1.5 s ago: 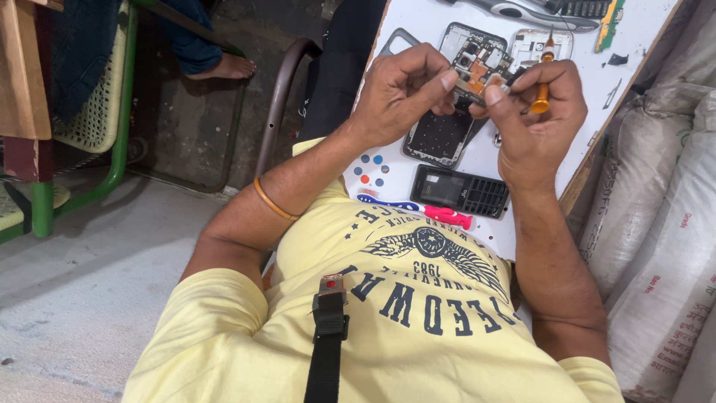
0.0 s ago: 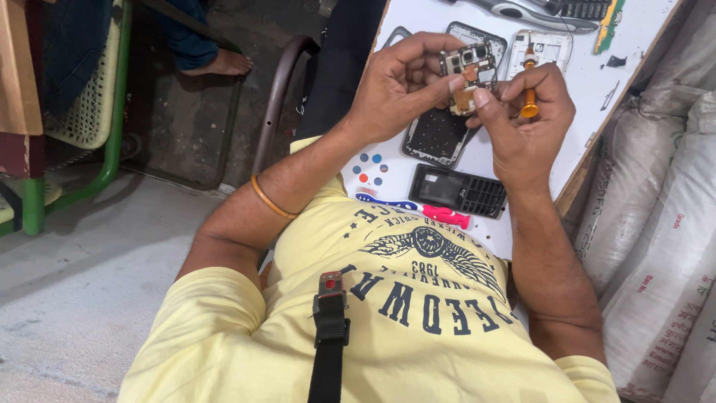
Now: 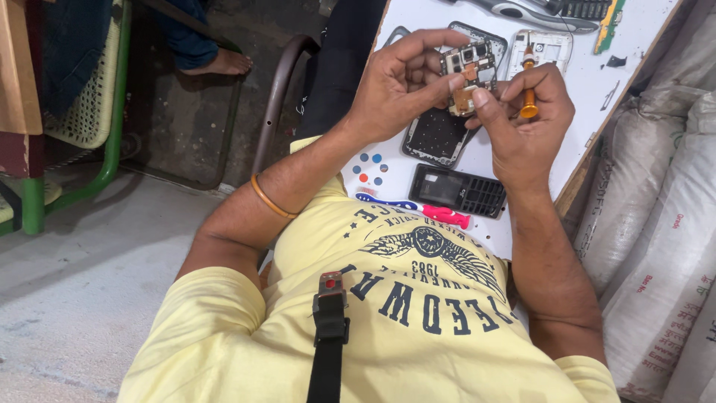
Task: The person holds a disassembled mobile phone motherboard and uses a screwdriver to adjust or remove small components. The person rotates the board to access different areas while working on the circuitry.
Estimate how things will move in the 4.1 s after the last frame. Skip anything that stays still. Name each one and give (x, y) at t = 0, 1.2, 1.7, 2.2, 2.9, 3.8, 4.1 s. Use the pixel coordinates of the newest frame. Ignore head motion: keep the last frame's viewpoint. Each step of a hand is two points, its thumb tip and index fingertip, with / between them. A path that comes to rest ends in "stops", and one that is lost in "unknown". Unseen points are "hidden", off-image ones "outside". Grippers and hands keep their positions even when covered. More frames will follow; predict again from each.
left hand: (455, 82)/(463, 43) (449, 84)/(464, 34) (456, 85)/(464, 32) (452, 80)/(463, 31) (449, 79)/(464, 36) (459, 95)/(471, 58) (458, 97)/(470, 58)

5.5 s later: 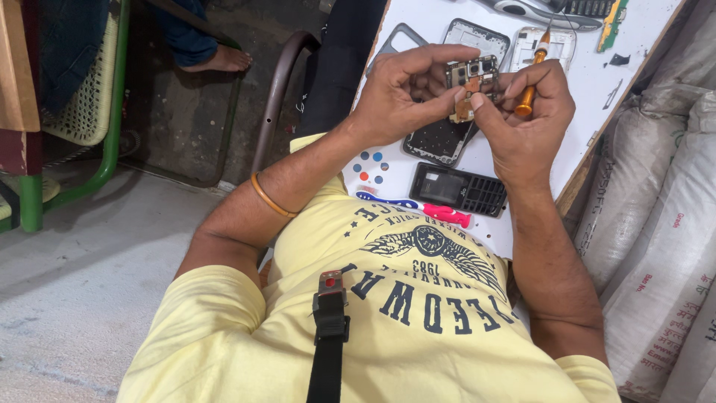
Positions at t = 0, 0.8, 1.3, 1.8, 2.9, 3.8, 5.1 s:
phone motherboard with copper foil: (472, 83) (473, 87) (468, 74) (464, 69) (463, 74) (482, 75) (484, 71)
left hand: (461, 94)/(473, 53) (460, 96)/(473, 58) (453, 80)/(466, 37) (458, 85)/(466, 27) (459, 87)/(461, 33) (462, 100)/(473, 45) (454, 83)/(469, 43)
right hand: (477, 90)/(512, 93) (475, 97)/(510, 97) (480, 94)/(512, 87) (477, 94)/(510, 84) (485, 91)/(513, 82) (485, 95)/(527, 78) (487, 90)/(524, 80)

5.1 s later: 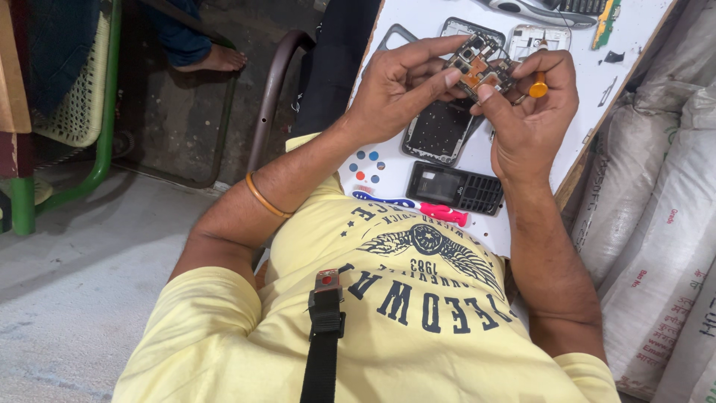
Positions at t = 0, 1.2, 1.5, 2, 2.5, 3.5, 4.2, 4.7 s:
phone motherboard with copper foil: (480, 67) (483, 72) (487, 77) (483, 80) (477, 81) (490, 66) (482, 84) (482, 80)
left hand: (450, 79)/(465, 39) (462, 97)/(471, 35) (461, 101)/(475, 44) (456, 93)/(469, 48) (452, 92)/(460, 46) (457, 85)/(464, 22) (463, 115)/(472, 50) (462, 112)/(469, 51)
right hand: (483, 86)/(520, 76) (487, 87)/(526, 70) (480, 89)/(522, 77) (478, 88)/(521, 79) (475, 96)/(512, 83) (508, 79)/(532, 61) (505, 79)/(516, 68) (474, 91)/(516, 51)

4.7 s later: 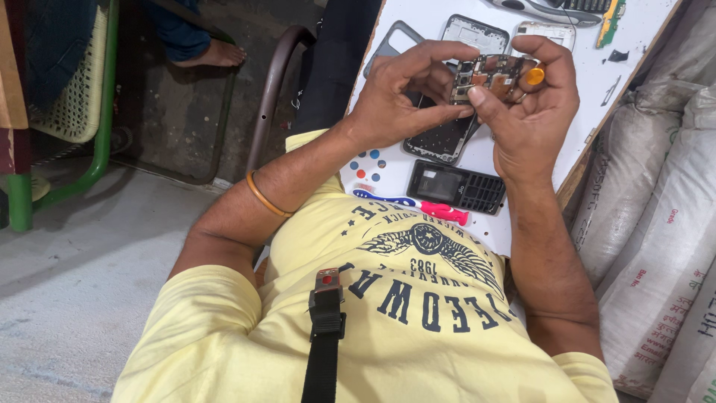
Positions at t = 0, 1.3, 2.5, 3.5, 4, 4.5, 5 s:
phone motherboard with copper foil: (484, 79) (481, 66) (472, 44) (474, 52) stops
orange precision screwdriver: (533, 75) (562, 73) (549, 80) (549, 75) (547, 76) (548, 76) (557, 71)
left hand: (464, 112)/(471, 50) (462, 102)/(461, 33) (451, 81)/(447, 4) (452, 87)/(453, 11) stops
right hand: (476, 91)/(518, 50) (548, 65)/(543, 47) (497, 79)/(536, 42) (489, 90)/(555, 34) (481, 91)/(549, 35) (481, 92)/(548, 38) (497, 86)/(559, 27)

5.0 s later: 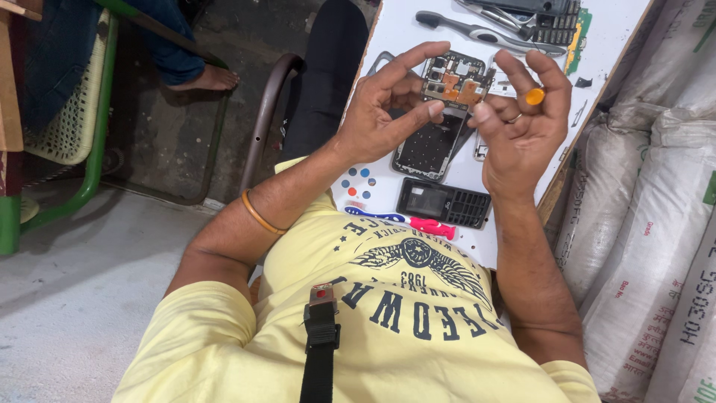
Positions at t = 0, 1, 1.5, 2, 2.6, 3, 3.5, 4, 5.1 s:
phone motherboard with copper foil: (456, 79) (458, 84) (456, 79) (456, 80) (458, 81) (459, 85) (460, 84) (448, 92) (409, 71)
orange precision screwdriver: (534, 96) (540, 95) (538, 97) (538, 98) (538, 98) (538, 98) (540, 100) (543, 112) (513, 151)
left hand: (437, 108)/(439, 45) (442, 115)/(440, 52) (440, 111)/(437, 48) (440, 114)/(436, 51) (441, 115)/(439, 53) (443, 118)/(438, 57) (443, 116)/(440, 53) (434, 99)/(418, 36) (369, 41)/(448, 63)
right hand: (481, 109)/(535, 57) (497, 96)/(523, 69) (493, 98)/(519, 71) (494, 98)/(519, 73) (491, 101)/(520, 74) (493, 100)/(521, 74) (492, 101)/(519, 80) (474, 118)/(514, 103) (548, 178)/(521, 132)

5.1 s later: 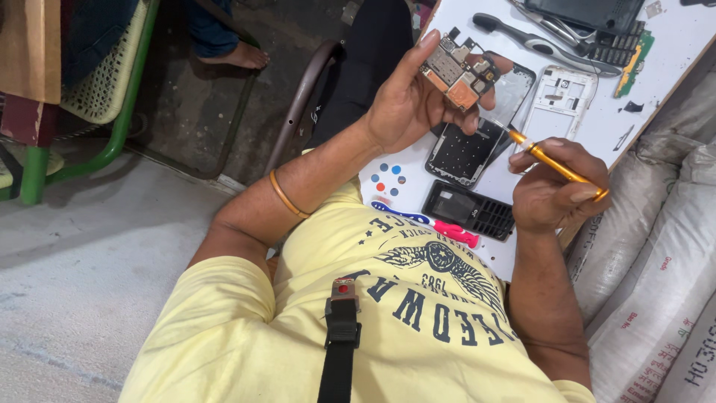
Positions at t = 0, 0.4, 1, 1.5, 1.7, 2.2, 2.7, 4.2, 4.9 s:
phone motherboard with copper foil: (459, 72) (465, 91) (461, 86) (457, 85) (457, 86) (458, 85) (472, 92) (470, 89) (465, 87)
orange precision screwdriver: (553, 165) (572, 160) (523, 154) (522, 154) (523, 152) (522, 157) (526, 150) (518, 149) (521, 158)
left hand: (425, 37)/(499, 68) (434, 53)/(500, 81) (433, 48)/(498, 75) (431, 48)/(496, 76) (431, 48)/(495, 76) (432, 50)/(494, 77) (449, 75)/(487, 91) (443, 57)/(499, 74) (436, 52)/(496, 66)
right hand: (588, 195)/(562, 146) (580, 163)/(583, 151) (512, 139)/(517, 124) (513, 138)/(517, 124) (514, 138)/(517, 124) (514, 142)/(513, 130) (520, 138)/(523, 122) (508, 136)/(510, 122) (511, 144)/(513, 132)

